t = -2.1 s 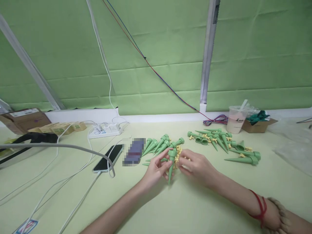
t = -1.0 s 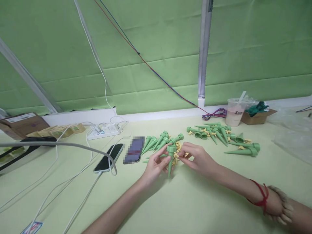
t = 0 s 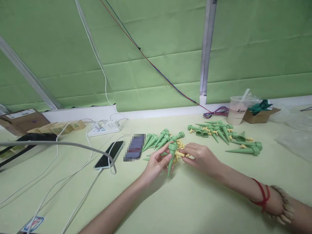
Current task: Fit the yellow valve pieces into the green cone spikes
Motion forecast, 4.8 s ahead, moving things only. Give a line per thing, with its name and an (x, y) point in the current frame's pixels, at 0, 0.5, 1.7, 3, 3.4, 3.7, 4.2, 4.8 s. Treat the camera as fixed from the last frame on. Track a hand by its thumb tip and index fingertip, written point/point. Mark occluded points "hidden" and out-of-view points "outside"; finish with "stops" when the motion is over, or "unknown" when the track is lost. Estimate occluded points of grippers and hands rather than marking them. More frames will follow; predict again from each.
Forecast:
green cone spike: (172, 157) (172, 154) hidden hidden (180, 157) (183, 161) (187, 171) (186, 167)
yellow valve piece: (181, 155) (179, 155) hidden hidden (185, 166) (188, 170) (190, 182) (190, 177)
left hand: (174, 154)/(173, 141) (174, 154)/(173, 141) (161, 146)/(163, 137) (176, 162)/(178, 148) (180, 161)/(183, 154) (180, 165)/(185, 157) (184, 175)/(191, 169) (183, 171)/(190, 164)
right hand: (181, 157)/(180, 157) (177, 158)/(178, 155) (189, 147)/(186, 144) (199, 129)/(196, 132) (181, 149)/(181, 159) (188, 136)/(185, 137) (185, 129)/(185, 130) (183, 137)/(179, 134)

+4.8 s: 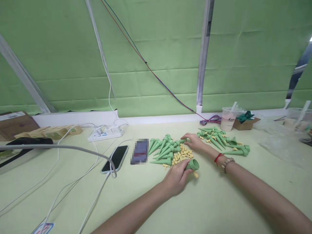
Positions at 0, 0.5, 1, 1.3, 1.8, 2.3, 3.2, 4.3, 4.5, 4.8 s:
green cone spike: (192, 166) (187, 160) (181, 158) (182, 157) (181, 158) (185, 157) (191, 163) (176, 154) (179, 155) (181, 157)
yellow valve piece: (196, 174) (192, 165) (188, 160) (187, 161) (186, 161) (191, 163) (197, 170) (181, 158) (185, 159) (184, 159)
green cone spike: (184, 134) (184, 134) (184, 134) (184, 134) (184, 134) (184, 134) (177, 138) stops
left hand: (190, 169)/(195, 163) (187, 164)/(188, 156) (184, 161)/(181, 154) (183, 159)/(181, 156) (182, 157)/(181, 157) (185, 159)/(185, 157) (188, 166)/(192, 162) (176, 155)/(175, 152) (179, 158)/(178, 153) (181, 159)/(179, 153)
right hand: (184, 142)/(181, 138) (182, 136)/(181, 141) (189, 156)/(188, 160) (188, 159)/(193, 163) (188, 160)/(191, 164) (195, 146)/(195, 152) (179, 138)/(181, 138) (181, 154)/(185, 160) (186, 155)/(188, 162) (186, 158)/(190, 163)

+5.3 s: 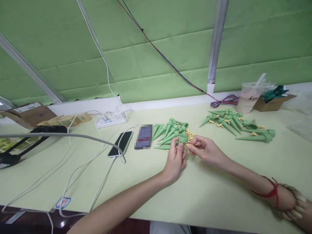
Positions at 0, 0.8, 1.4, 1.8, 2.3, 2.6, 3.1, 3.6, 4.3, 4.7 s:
right hand: (186, 147)/(192, 149) (190, 144)/(191, 146) (190, 145)/(190, 143) (190, 144)/(188, 144) (191, 141)/(186, 139) (190, 143)/(186, 139) (190, 144)/(188, 142) (195, 135)/(195, 135) (187, 148)/(189, 147) (194, 147)/(197, 149)

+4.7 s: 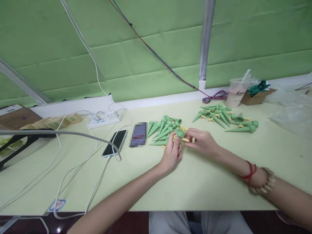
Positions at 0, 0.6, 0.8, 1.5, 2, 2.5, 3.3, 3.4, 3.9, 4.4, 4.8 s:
green cone spike: (180, 135) (180, 135) (179, 136) (178, 135) (183, 137) (179, 136) (186, 140) (186, 140) (184, 138) (181, 134) (180, 136)
yellow valve piece: (186, 140) (182, 142) (181, 141) (182, 141) (186, 142) (184, 141) (185, 149) (185, 149) (187, 143) stops
left hand: (180, 136)/(180, 134) (178, 137)/(179, 131) (178, 137)/(178, 133) (177, 138)/(178, 131) (182, 140)/(183, 132) (178, 136)/(178, 133) (184, 140)/(185, 150) (183, 141)/(186, 147) (183, 140)/(186, 138) (179, 136)/(179, 148) (179, 137)/(182, 147)
right hand: (186, 141)/(189, 143) (183, 141)/(181, 144) (182, 142)/(183, 144) (182, 143)/(186, 147) (182, 147)/(190, 145) (182, 143)/(189, 145) (183, 150)/(188, 156) (183, 150)/(189, 156) (183, 146)/(195, 148) (184, 136)/(179, 145) (185, 140)/(184, 144)

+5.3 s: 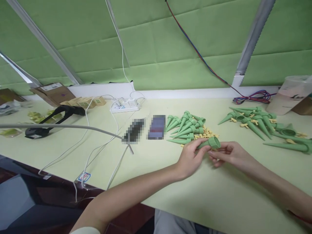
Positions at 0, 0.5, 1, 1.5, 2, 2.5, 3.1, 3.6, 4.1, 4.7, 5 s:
green cone spike: (211, 143) (207, 139) (211, 148) (204, 134) (210, 142) (213, 143) (206, 135) (214, 144) (207, 139) (207, 139) (204, 134)
yellow valve piece: (213, 147) (212, 148) (210, 146) (209, 145) (212, 153) (212, 149) (212, 144) (218, 155) (214, 147) (214, 148) (210, 143)
left hand: (208, 146)/(213, 142) (206, 145)/(207, 146) (210, 154)/(212, 147) (202, 140)/(205, 139) (204, 144)/(210, 141) (210, 148)/(212, 144) (204, 139)/(202, 144) (212, 148)/(213, 144) (208, 143)/(206, 144) (208, 144)/(207, 146) (205, 140)/(204, 141)
right hand: (208, 155)/(210, 156) (211, 147)/(209, 156) (216, 161)/(213, 161) (213, 145)/(211, 153) (213, 152)/(208, 157) (209, 151)/(215, 150) (216, 145)/(209, 152) (220, 157)/(215, 160) (213, 149)/(215, 151) (212, 150)/(219, 155) (213, 141)/(207, 147)

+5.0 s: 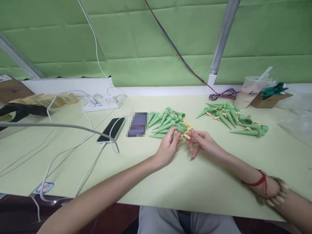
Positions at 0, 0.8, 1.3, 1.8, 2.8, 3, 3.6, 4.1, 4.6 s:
green cone spike: (181, 128) (185, 131) (182, 131) (179, 127) (185, 133) (184, 131) (183, 129) (185, 132) (183, 130)
right hand: (188, 134)/(184, 140) (187, 139)/(193, 140) (185, 138)/(186, 139) (184, 135)/(182, 136) (187, 142)/(193, 143) (184, 141)/(183, 141) (184, 141)/(182, 146) (183, 140)/(181, 143) (186, 133)/(179, 142)

